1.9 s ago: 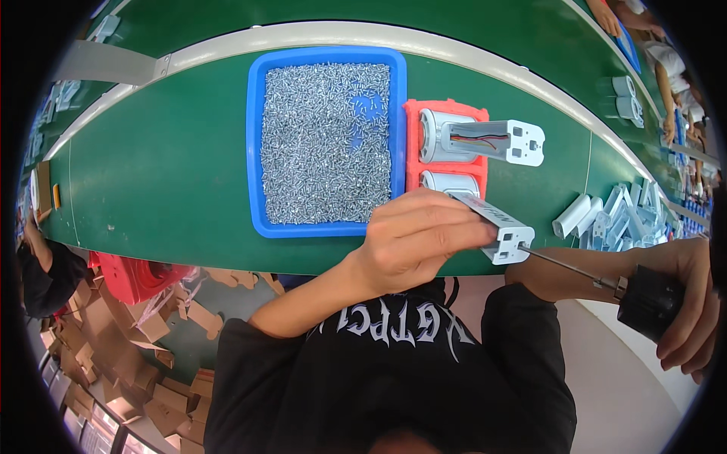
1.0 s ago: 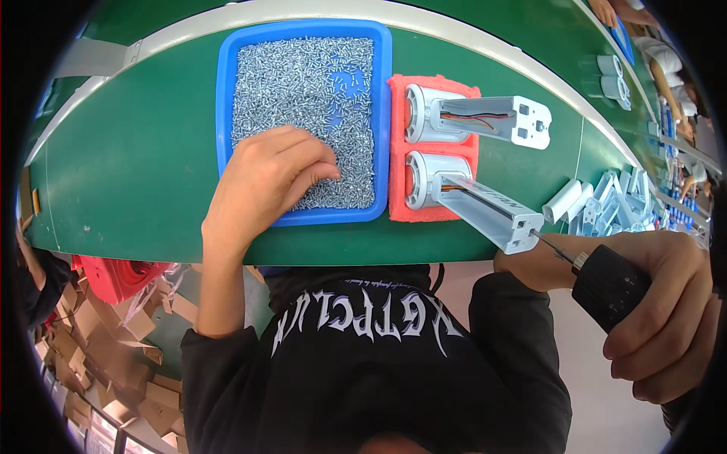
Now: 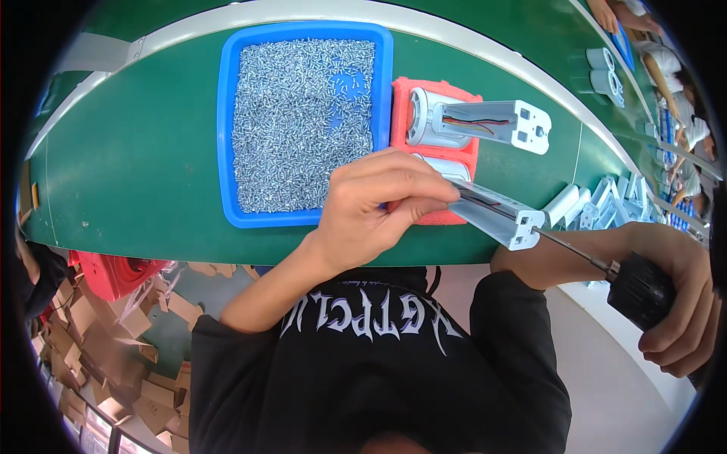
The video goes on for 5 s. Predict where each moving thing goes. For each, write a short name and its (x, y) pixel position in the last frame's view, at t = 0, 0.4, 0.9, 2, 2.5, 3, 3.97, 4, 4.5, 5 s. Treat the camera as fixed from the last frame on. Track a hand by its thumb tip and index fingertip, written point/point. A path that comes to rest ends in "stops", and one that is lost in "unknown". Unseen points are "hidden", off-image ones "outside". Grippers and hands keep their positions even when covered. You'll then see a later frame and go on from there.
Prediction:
black electric screwdriver: (647, 294) (652, 289) (644, 297) (607, 263) (647, 279) (647, 295) (639, 300) (636, 300) (608, 293) (593, 286)
left hand: (437, 204)/(449, 200) (439, 213)/(452, 206) (445, 212)/(459, 199) (426, 190)/(434, 186) (437, 207)/(442, 199) (449, 227)/(460, 211) (438, 209)/(445, 198) (425, 197)/(432, 184) (330, 193)/(326, 189) (367, 186)/(368, 180)

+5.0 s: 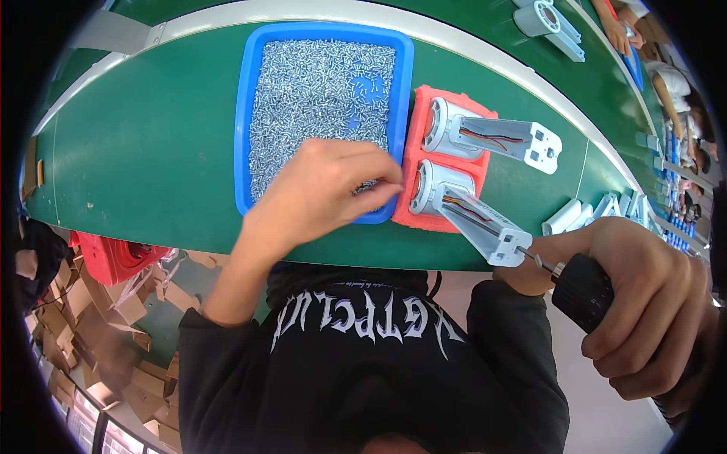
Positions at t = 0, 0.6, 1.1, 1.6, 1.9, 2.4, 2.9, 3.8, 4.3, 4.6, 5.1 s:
black electric screwdriver: (591, 293) (677, 292) (661, 281) (655, 259) (655, 256) (638, 244) (636, 244) (640, 249) (662, 264) (659, 262) (655, 258)
left hand: (378, 189)/(379, 183) (419, 172)/(438, 165) (471, 155)/(488, 151) (463, 160)/(485, 155) (482, 151)/(510, 154) (342, 114)/(347, 107) (358, 98)/(358, 95) (447, 132)/(471, 134) (457, 147)/(478, 140) (456, 155)/(479, 148) (461, 144)/(481, 140)

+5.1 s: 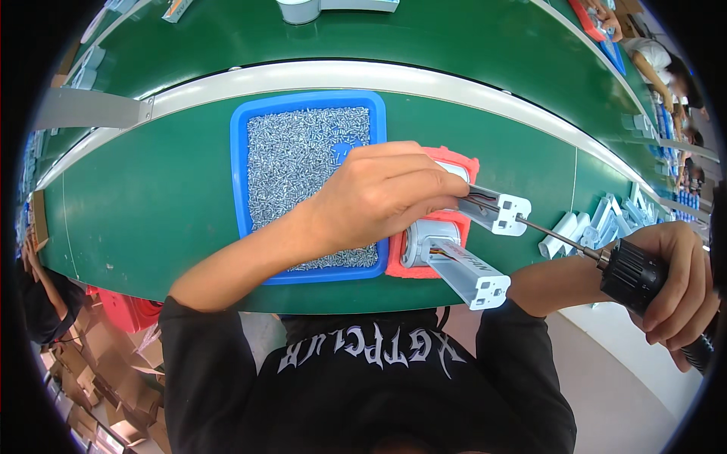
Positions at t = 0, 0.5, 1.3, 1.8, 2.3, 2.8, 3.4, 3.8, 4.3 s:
black electric screwdriver: (641, 279) (636, 277) (618, 276) (648, 271) (645, 273) (642, 275) (638, 277) (612, 270) (608, 250)
left hand: (440, 197)/(457, 192) (438, 199)/(456, 194) (369, 179)/(375, 157) (431, 201)/(441, 190) (425, 190)/(440, 185) (428, 191)/(440, 189) (435, 199)/(448, 180) (334, 174)/(333, 159) (353, 175)/(351, 170)

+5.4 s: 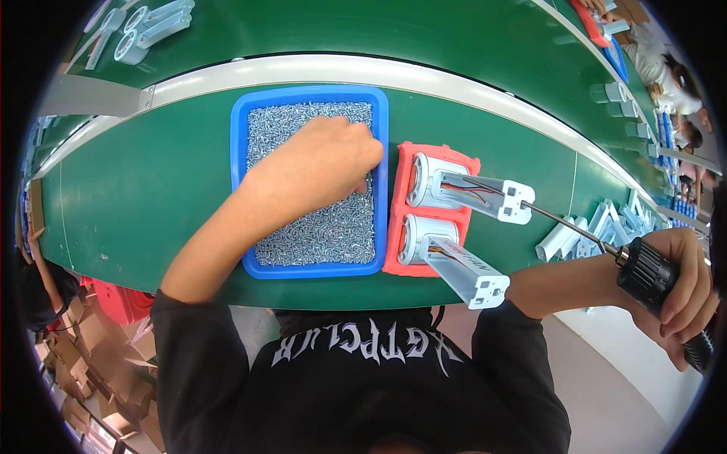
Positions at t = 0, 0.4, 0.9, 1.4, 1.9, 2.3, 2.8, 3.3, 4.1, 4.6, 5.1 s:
black electric screwdriver: (654, 278) (654, 278) (647, 275) (646, 275) (622, 270) (614, 274) (600, 279) (634, 306) (497, 102) (484, 111) (509, 115)
light blue fan body with handle: (450, 258) (450, 258) (450, 258) (450, 258) (450, 258) (450, 258) (450, 258) (450, 258) (448, 260) (419, 220) outside
light blue fan body with handle: (467, 190) (467, 190) (467, 190) (467, 190) (470, 203) (471, 205) (472, 207) (469, 206) (459, 185) (422, 173) outside
left hand: (353, 170)/(345, 167) (365, 158)/(365, 153) (447, 197)/(459, 185) (442, 203)/(459, 194) (430, 208)/(455, 176) (433, 212)/(459, 178) (433, 207)/(459, 177) (429, 204)/(451, 176) (430, 257)/(455, 236) (416, 247)/(432, 217) (382, 6)/outside

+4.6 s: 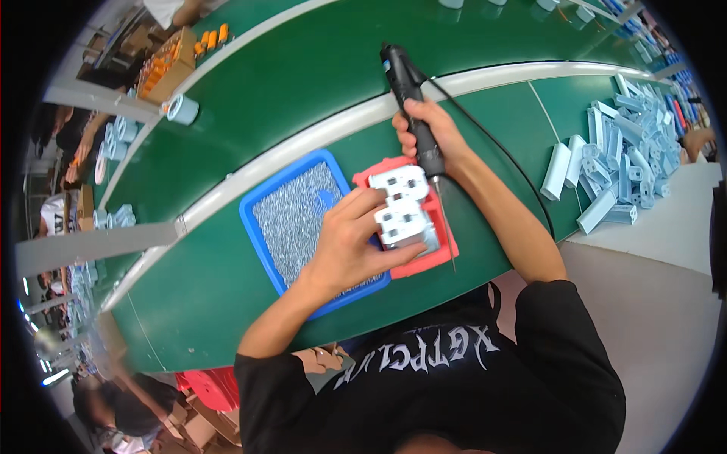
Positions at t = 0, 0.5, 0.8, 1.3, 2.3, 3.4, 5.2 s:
black electric screwdriver: (412, 111) (431, 100) (405, 107) (417, 118) (414, 120) (428, 136) (428, 136)
light blue fan body with handle: (403, 227) (271, 92) (282, 77) (233, 111) stops
light blue fan body with handle: (396, 188) (279, 49) (293, 50) (140, 185) stops
light blue round motor housing with wires: (452, 2) (452, 2) (452, 2) outside (431, 4) (421, 214) (400, 199)
light blue round motor housing with wires: outside outside outside outside outside (439, 266) (417, 235)
light blue plastic handle shell: (556, 171) (556, 171) (556, 171) (556, 171) (556, 171) (556, 171) (386, 183)
left hand: (409, 249)/(404, 219) (281, 98)/(277, 67) (274, 80)/(280, 64) (440, 5)/outside (436, 21)/outside (433, 211)/(440, 173) (397, 187)/(408, 173)
right hand: (407, 107)/(400, 104) (441, 86)/(412, 84) (405, 102)/(397, 86) (416, 97)/(399, 91) (404, 114)/(388, 73) (451, 285)/(437, 240) (422, 200)/(417, 123)

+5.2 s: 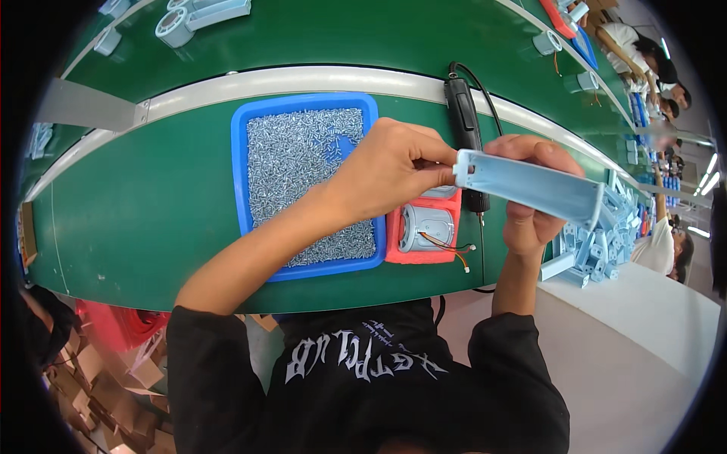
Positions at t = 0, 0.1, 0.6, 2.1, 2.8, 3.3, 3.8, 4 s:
light blue round motor housing with wires: (438, 191) (438, 191) (438, 191) (425, 178) stops
light blue plastic handle shell: (528, 187) (511, 189) (506, 191) (452, 180) (472, 183) stops
left hand: (443, 174)/(460, 167) (430, 176)/(454, 168) (437, 185)/(452, 177) (419, 192)/(417, 162) (407, 230)/(416, 211) (425, 250)/(447, 247) stops
right hand: (498, 207)/(539, 144) (489, 212)/(522, 146) (477, 206)/(521, 159) (453, 196)/(449, 169) (543, 216)/(554, 204) (523, 207)/(533, 197) (551, 195)/(561, 183) (559, 229)/(564, 220)

